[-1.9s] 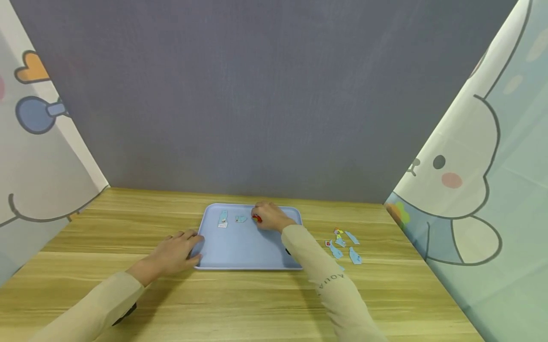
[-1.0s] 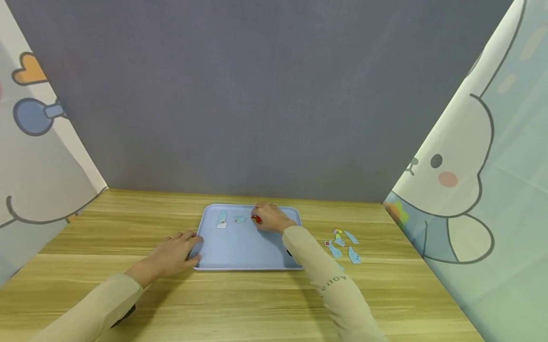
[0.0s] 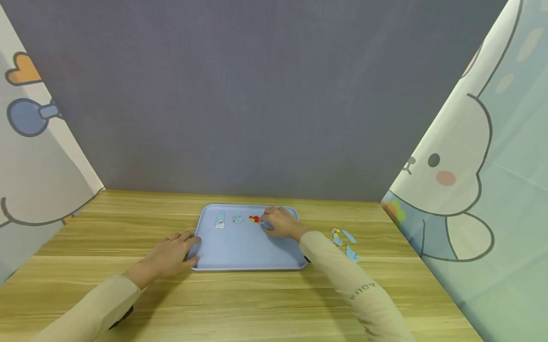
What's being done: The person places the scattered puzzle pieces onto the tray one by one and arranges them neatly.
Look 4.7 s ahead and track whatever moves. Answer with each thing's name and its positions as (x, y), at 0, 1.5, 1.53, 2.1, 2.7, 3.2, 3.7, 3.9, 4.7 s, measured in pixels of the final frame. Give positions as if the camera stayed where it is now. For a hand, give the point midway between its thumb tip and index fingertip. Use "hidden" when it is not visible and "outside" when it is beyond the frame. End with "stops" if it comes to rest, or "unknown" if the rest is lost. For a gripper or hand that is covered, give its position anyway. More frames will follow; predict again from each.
right hand: (261, 230) (295, 240) (296, 241) (310, 244) (322, 249) (327, 252) stops

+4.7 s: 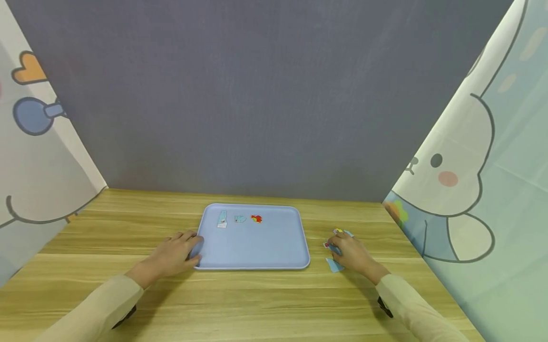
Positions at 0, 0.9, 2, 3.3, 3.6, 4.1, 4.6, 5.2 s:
light blue puzzle piece with red and white spot: (331, 248) (331, 248) (322, 239) (293, 227) (288, 225) (282, 221) (278, 219) (277, 219)
right hand: (332, 254) (332, 253) (321, 243) (292, 230) (287, 229) (281, 225) (277, 222) (274, 223)

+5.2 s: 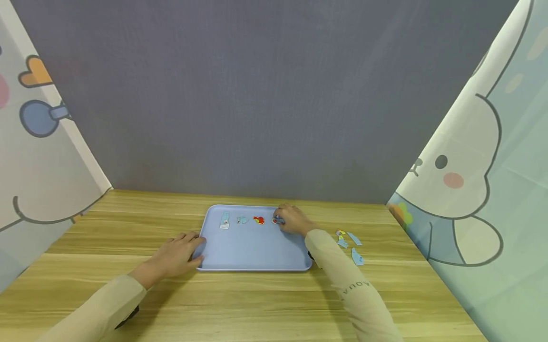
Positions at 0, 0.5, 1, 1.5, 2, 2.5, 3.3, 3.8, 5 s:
right hand: (276, 224) (276, 224) (277, 225) (284, 229) (294, 237) (303, 244) (322, 257) (329, 268) (335, 276)

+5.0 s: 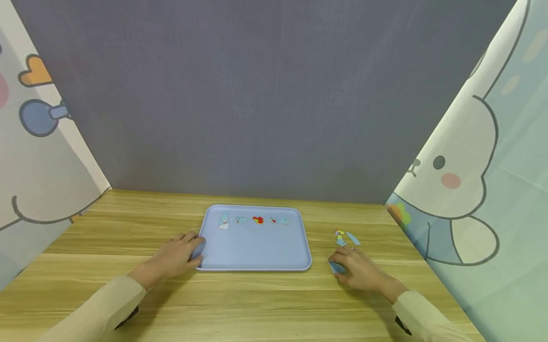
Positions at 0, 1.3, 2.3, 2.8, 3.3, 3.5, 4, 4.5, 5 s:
light blue triangular puzzle piece: (337, 267) (334, 266) (330, 259) (315, 253) (299, 251) (292, 249) (274, 246) (257, 245) (244, 242)
right hand: (334, 275) (332, 275) (329, 266) (313, 260) (295, 257) (288, 255) (270, 253) (251, 251) (237, 248)

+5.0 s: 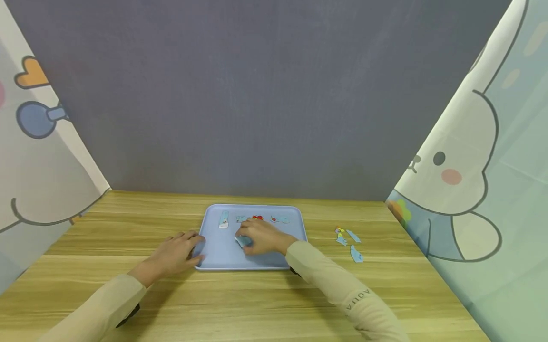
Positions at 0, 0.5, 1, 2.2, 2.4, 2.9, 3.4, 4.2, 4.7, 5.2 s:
light blue triangular puzzle piece: (243, 241) (232, 239) (223, 237) (220, 239) stops
right hand: (237, 248) (225, 247) (216, 244) (211, 248) (212, 247) (221, 246) (234, 245) (262, 245) (279, 244) (297, 240)

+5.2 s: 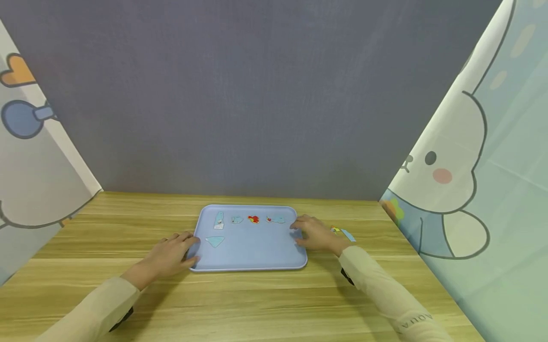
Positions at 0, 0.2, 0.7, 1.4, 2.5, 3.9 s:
right hand: (292, 239) (300, 238) (317, 238) (334, 241) stops

